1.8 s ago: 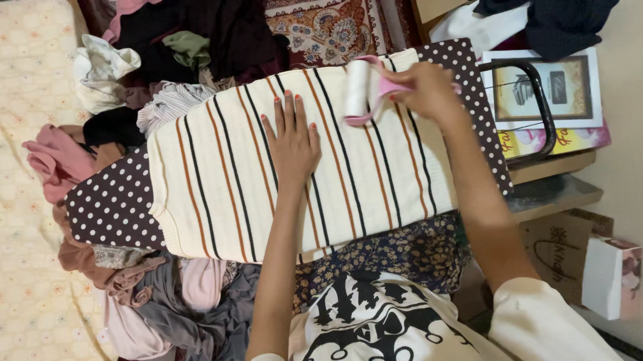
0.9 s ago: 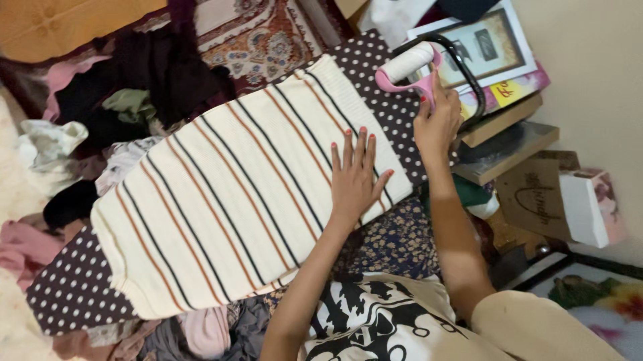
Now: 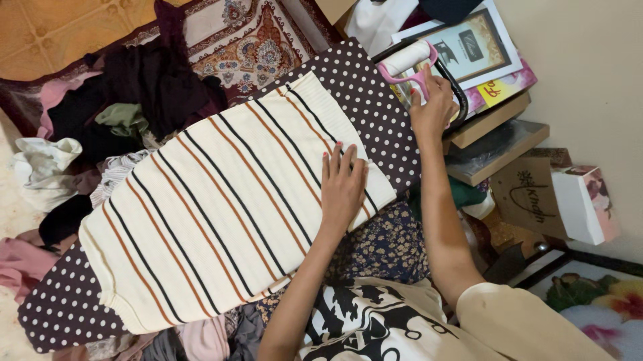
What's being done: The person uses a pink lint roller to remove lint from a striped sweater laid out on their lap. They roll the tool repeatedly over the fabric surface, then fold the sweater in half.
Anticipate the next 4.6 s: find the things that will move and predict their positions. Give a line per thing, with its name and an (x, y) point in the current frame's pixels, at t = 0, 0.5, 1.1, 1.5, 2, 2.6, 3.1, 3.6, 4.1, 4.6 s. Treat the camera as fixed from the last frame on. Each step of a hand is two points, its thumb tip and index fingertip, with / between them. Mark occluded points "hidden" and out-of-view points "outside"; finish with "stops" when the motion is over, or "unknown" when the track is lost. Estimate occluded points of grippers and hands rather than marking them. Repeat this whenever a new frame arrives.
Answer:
cream striped sweater: (237, 209) (241, 198) (250, 198) (241, 216) (243, 211) (243, 222) (261, 210) (227, 224) (239, 215) (241, 214)
left hand: (365, 168)/(360, 161) (244, 190)/(225, 175) (226, 216)/(224, 220) (215, 222)/(205, 207) (158, 160)/(155, 157) (150, 227)/(112, 221) (158, 221)/(120, 213) (160, 221)/(132, 211) (142, 227)/(118, 224) (147, 226)/(126, 224)
right hand: (414, 94)/(426, 66) (303, 159)/(310, 117) (312, 175)/(320, 137) (320, 129)/(316, 116) (339, 96)/(337, 89) (262, 147)/(269, 120) (143, 154)/(173, 151) (195, 105)/(184, 95) (244, 134)/(250, 141) (242, 105)/(238, 98)

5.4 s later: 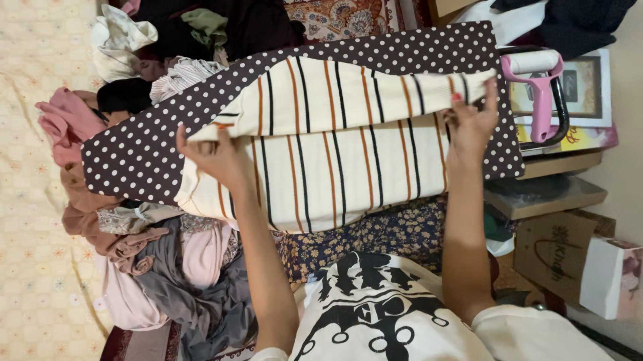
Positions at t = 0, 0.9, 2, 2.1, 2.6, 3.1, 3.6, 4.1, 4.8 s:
left hand: (223, 128)/(177, 124) (282, 136)/(299, 110) (371, 166)/(378, 159) (375, 172)/(378, 166) (339, 140)/(328, 121) (331, 146)/(311, 113) (332, 145)/(312, 114) (329, 145)/(313, 117) (282, 94)/(279, 84)
right hand: (453, 101)/(492, 79) (466, 153)/(484, 131) (473, 139)/(497, 117) (482, 141)/(507, 118) (490, 151)/(506, 129) (355, 113)/(355, 104) (350, 114)/(352, 110) (356, 106)/(359, 102) (351, 131)/(351, 109)

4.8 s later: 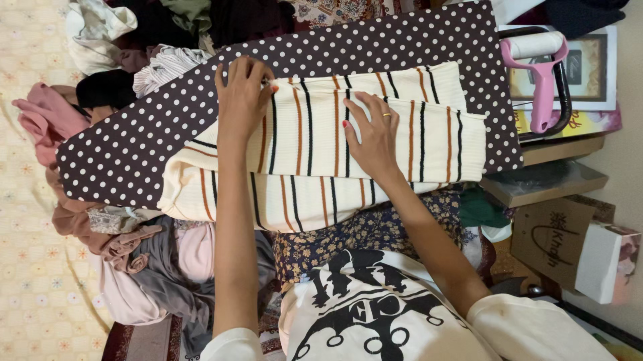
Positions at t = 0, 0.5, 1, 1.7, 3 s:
pink lint roller: (540, 67) (540, 67) (540, 67) (544, 61) (335, 155)
left hand: (272, 88)/(268, 78) (334, 123)/(334, 100) (316, 133)/(287, 95) (465, 201)/(466, 144) (237, 166)/(219, 148)
right hand: (346, 124)/(346, 101) (337, 128)/(350, 92) (396, 149)/(439, 109) (521, 98)/(570, 68) (353, 169)/(347, 145)

